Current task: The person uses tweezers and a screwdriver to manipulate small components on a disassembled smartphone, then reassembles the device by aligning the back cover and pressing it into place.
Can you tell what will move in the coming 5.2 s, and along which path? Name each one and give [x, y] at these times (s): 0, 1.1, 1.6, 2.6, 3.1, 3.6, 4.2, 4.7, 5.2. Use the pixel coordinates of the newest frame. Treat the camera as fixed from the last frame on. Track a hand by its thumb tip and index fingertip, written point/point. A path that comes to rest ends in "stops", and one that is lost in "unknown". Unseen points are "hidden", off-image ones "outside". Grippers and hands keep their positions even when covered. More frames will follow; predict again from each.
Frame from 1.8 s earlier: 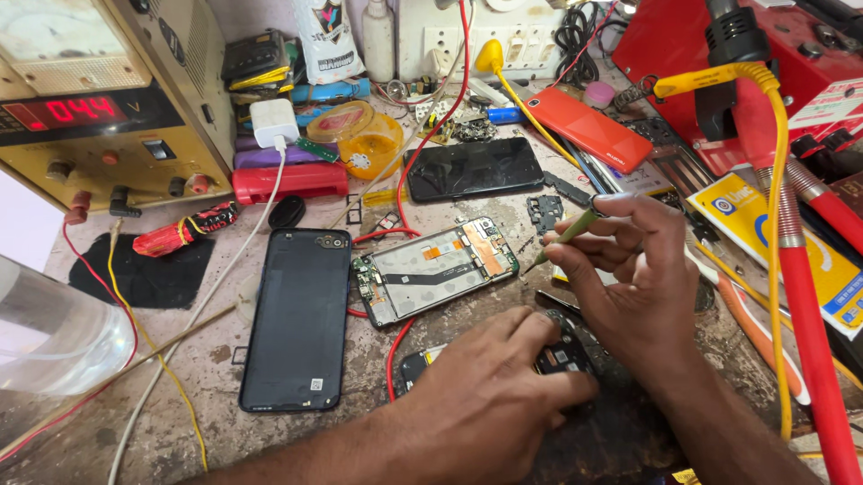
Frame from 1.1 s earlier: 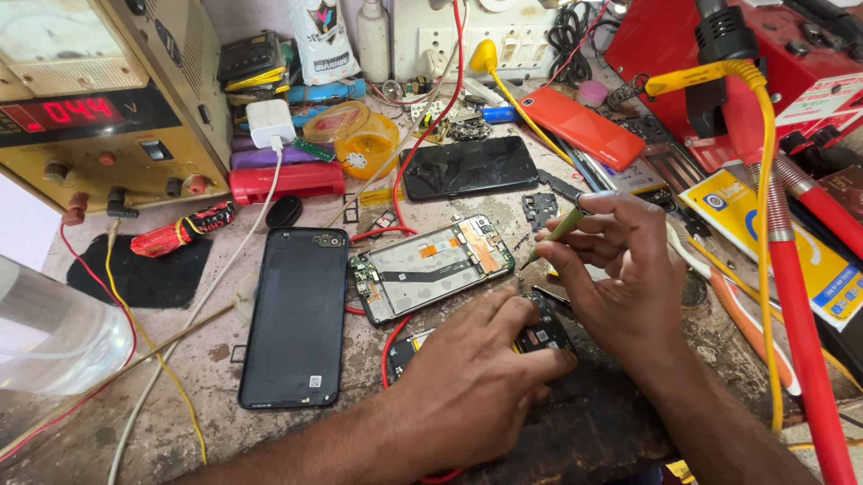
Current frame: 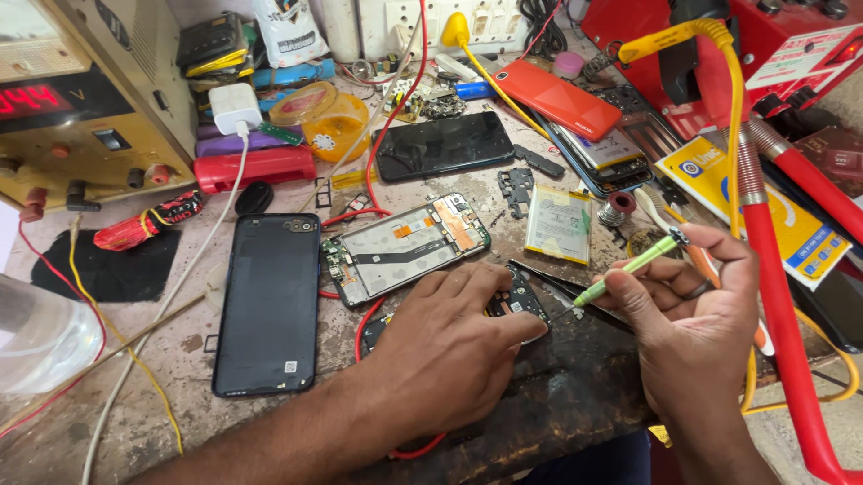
green precision screwdriver: [631, 268] [597, 292] [590, 274] [588, 278] [591, 290] [586, 286] [582, 289] [582, 291] [616, 289]
opened smartphone body with battery: [510, 310] [510, 310] [513, 308] [473, 325] [451, 326] stops
left hand: [507, 353]/[538, 326] [507, 350]/[536, 326] [494, 358]/[542, 324] [532, 333]/[527, 311] [531, 328]/[524, 320] stops
right hand: [618, 277]/[685, 236] [599, 309]/[643, 276] [576, 305]/[621, 254] [582, 316]/[631, 257] [575, 323]/[638, 274] [578, 321]/[632, 269] [577, 321]/[635, 268] [573, 318]/[635, 263] [593, 314]/[689, 247]

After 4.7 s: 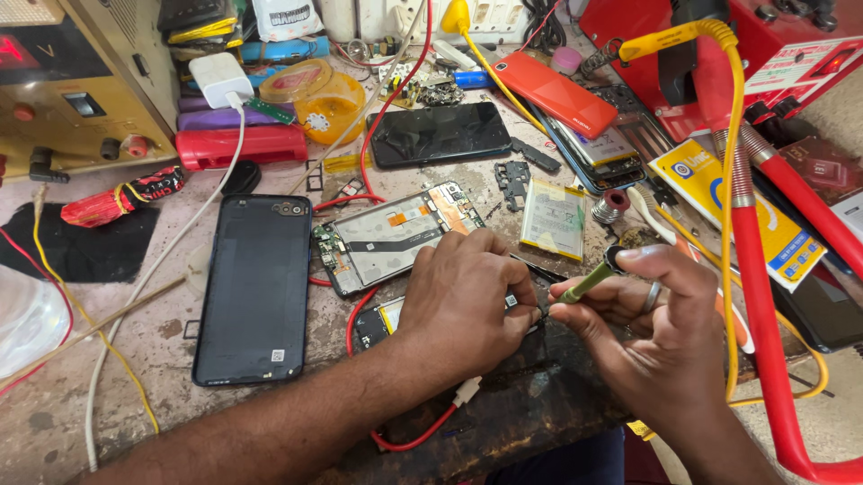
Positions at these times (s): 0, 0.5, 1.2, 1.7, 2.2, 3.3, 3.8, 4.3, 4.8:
green precision screwdriver: [588, 282] [622, 279] [616, 282] [600, 285] [600, 287] [531, 172] stops
opened smartphone body with battery: [438, 315] [439, 316] [439, 316] [441, 317] [439, 313] [485, 306] [504, 268] [513, 246] [535, 274]
left hand: [526, 314]/[522, 310] [528, 316]/[522, 312] [527, 316]/[521, 313] [526, 316]/[522, 310] [529, 318]/[523, 311] [485, 373]/[468, 256] [522, 310]/[493, 214] [542, 265]/[530, 205] [521, 235]/[544, 232]
right hand: [566, 310]/[632, 257] [586, 306]/[684, 243] [579, 304]/[664, 251] [567, 314]/[654, 256] [569, 316]/[632, 267] [557, 302]/[565, 281] [594, 305]/[601, 267] [563, 263]/[540, 235] [573, 284]/[558, 270]

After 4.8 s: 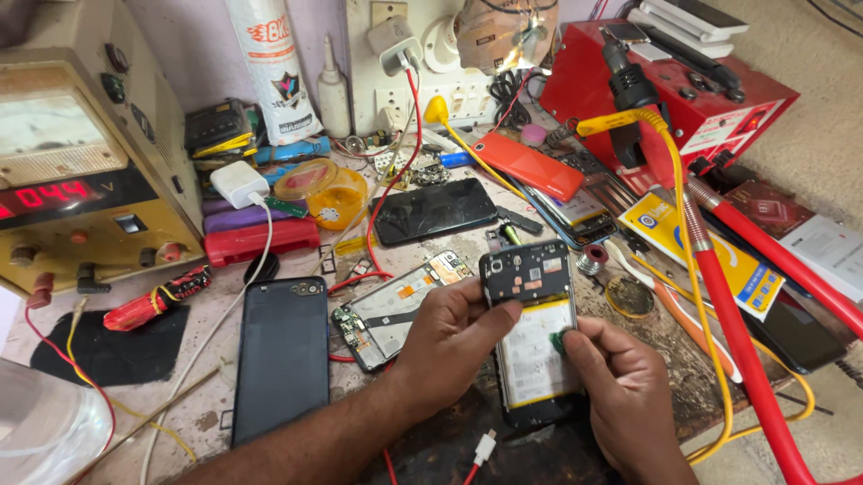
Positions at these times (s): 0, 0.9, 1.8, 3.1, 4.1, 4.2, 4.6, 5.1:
opened smartphone body with battery: [535, 337] [521, 349] [534, 339] [521, 340] [495, 356] stops
orange and white toothbrush: [677, 307] [677, 307] [677, 307] [677, 307] [755, 384] [739, 374] [678, 337] [603, 292]
left hand: [519, 307]/[537, 301] [517, 293]/[521, 271] [528, 315]/[521, 293] [515, 308]/[507, 282] [495, 294]/[490, 275] stops
right hand: [569, 340]/[555, 328] [561, 350]/[546, 339] [581, 334]/[572, 298] [565, 334]/[564, 305] [751, 334]/[744, 306] [774, 350]/[757, 320] [742, 344]/[725, 317] [635, 322]/[634, 302]

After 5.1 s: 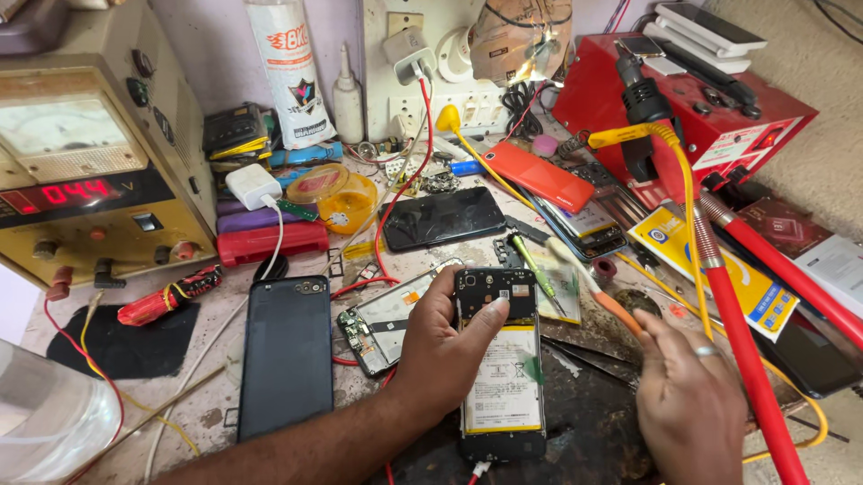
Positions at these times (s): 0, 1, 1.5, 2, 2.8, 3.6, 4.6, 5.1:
opened smartphone body with battery: [502, 366] [463, 269] [442, 240] [488, 293] [516, 339] [462, 336] [286, 181] [336, 207]
dark blue phone back cover: [287, 357] [287, 357] [287, 357] [287, 357] [287, 357] [287, 357] [287, 357] [281, 402]
orange and white toothbrush: [610, 303] [575, 300] [589, 313] stops
left hand: [501, 304]/[499, 286] [445, 223]/[431, 204] [427, 198]/[413, 176] [484, 261]/[475, 230] [522, 332]/[504, 293] [446, 314]/[436, 280] [243, 153]/[251, 135] [311, 183]/[307, 157]
right hand: [642, 335]/[641, 315] [591, 338]/[594, 320] [585, 371]/[578, 336] [584, 347]/[592, 313] [544, 329]/[518, 323] [664, 347]/[657, 335] [536, 324]/[539, 304] [315, 399]/[344, 391]

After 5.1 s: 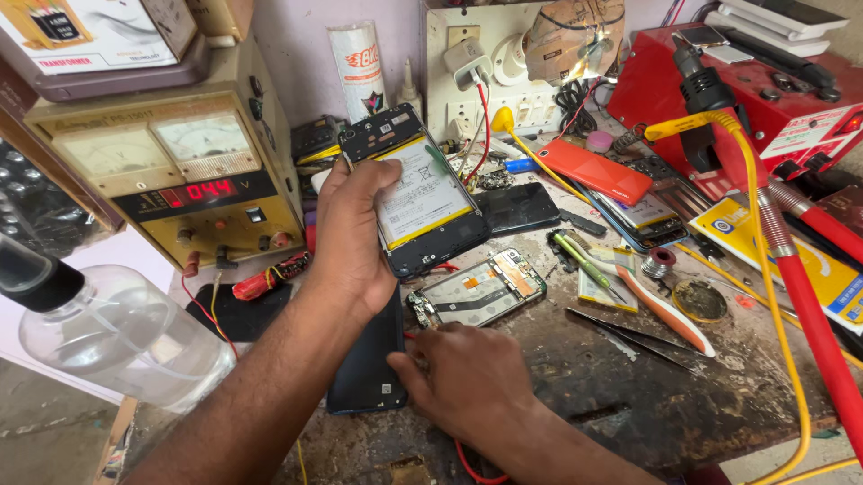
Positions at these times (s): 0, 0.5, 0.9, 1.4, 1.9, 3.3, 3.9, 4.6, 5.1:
opened smartphone body with battery: [414, 190] [428, 194] [504, 289] [517, 299] [521, 309] [562, 310] [581, 294] [600, 304] [636, 218]
dark blue phone back cover: [369, 353] [467, 330] [582, 302] [611, 290] [609, 304] [597, 316] [628, 303] [626, 307] [664, 219]
left hand: [393, 169]/[390, 147] [404, 172]/[408, 150] [508, 270]/[502, 238] [518, 282]/[508, 231] [521, 292]/[513, 245] [572, 258]/[541, 220] [611, 275]/[569, 204] [602, 263]/[599, 246] [654, 177]/[655, 148]
right hand: [392, 362]/[415, 359] [504, 316]/[514, 318] [622, 310]/[625, 323] [644, 314]/[644, 321] [620, 332]/[633, 331] [572, 350]/[570, 300] [574, 379]/[582, 313] [641, 338]/[605, 311] [659, 260]/[621, 252]

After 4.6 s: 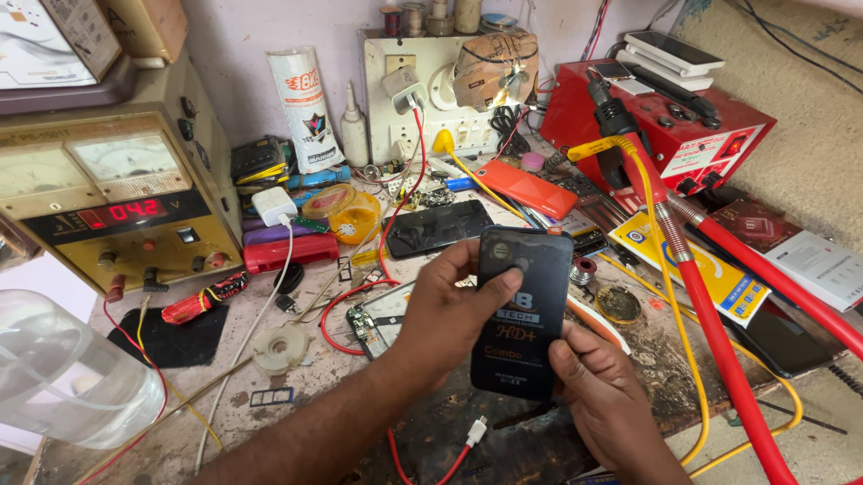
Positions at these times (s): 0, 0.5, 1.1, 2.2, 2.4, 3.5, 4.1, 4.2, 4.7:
opened smartphone body with battery: [520, 313] [545, 233] [572, 262] [594, 251] [597, 249] [642, 280] [617, 272] [616, 276] [585, 248]
dark blue phone back cover: [520, 313] [545, 233] [572, 262] [594, 246] [597, 245] [642, 279] [618, 271] [616, 274] [586, 243]
left hand: [515, 275]/[515, 259] [554, 196]/[555, 171] [576, 245]/[584, 220] [596, 258]/[605, 230] [591, 274]/[603, 232] [632, 307]/[623, 263] [592, 283]/[603, 259] [597, 289]/[615, 261] [573, 254]/[583, 224]
right hand: [559, 341]/[529, 319] [568, 269]/[538, 264] [640, 257]/[609, 235] [624, 260]/[634, 237] [627, 264]/[638, 240] [663, 284]/[660, 261] [633, 287]/[651, 248] [621, 286]/[629, 254] [615, 269]/[617, 242]

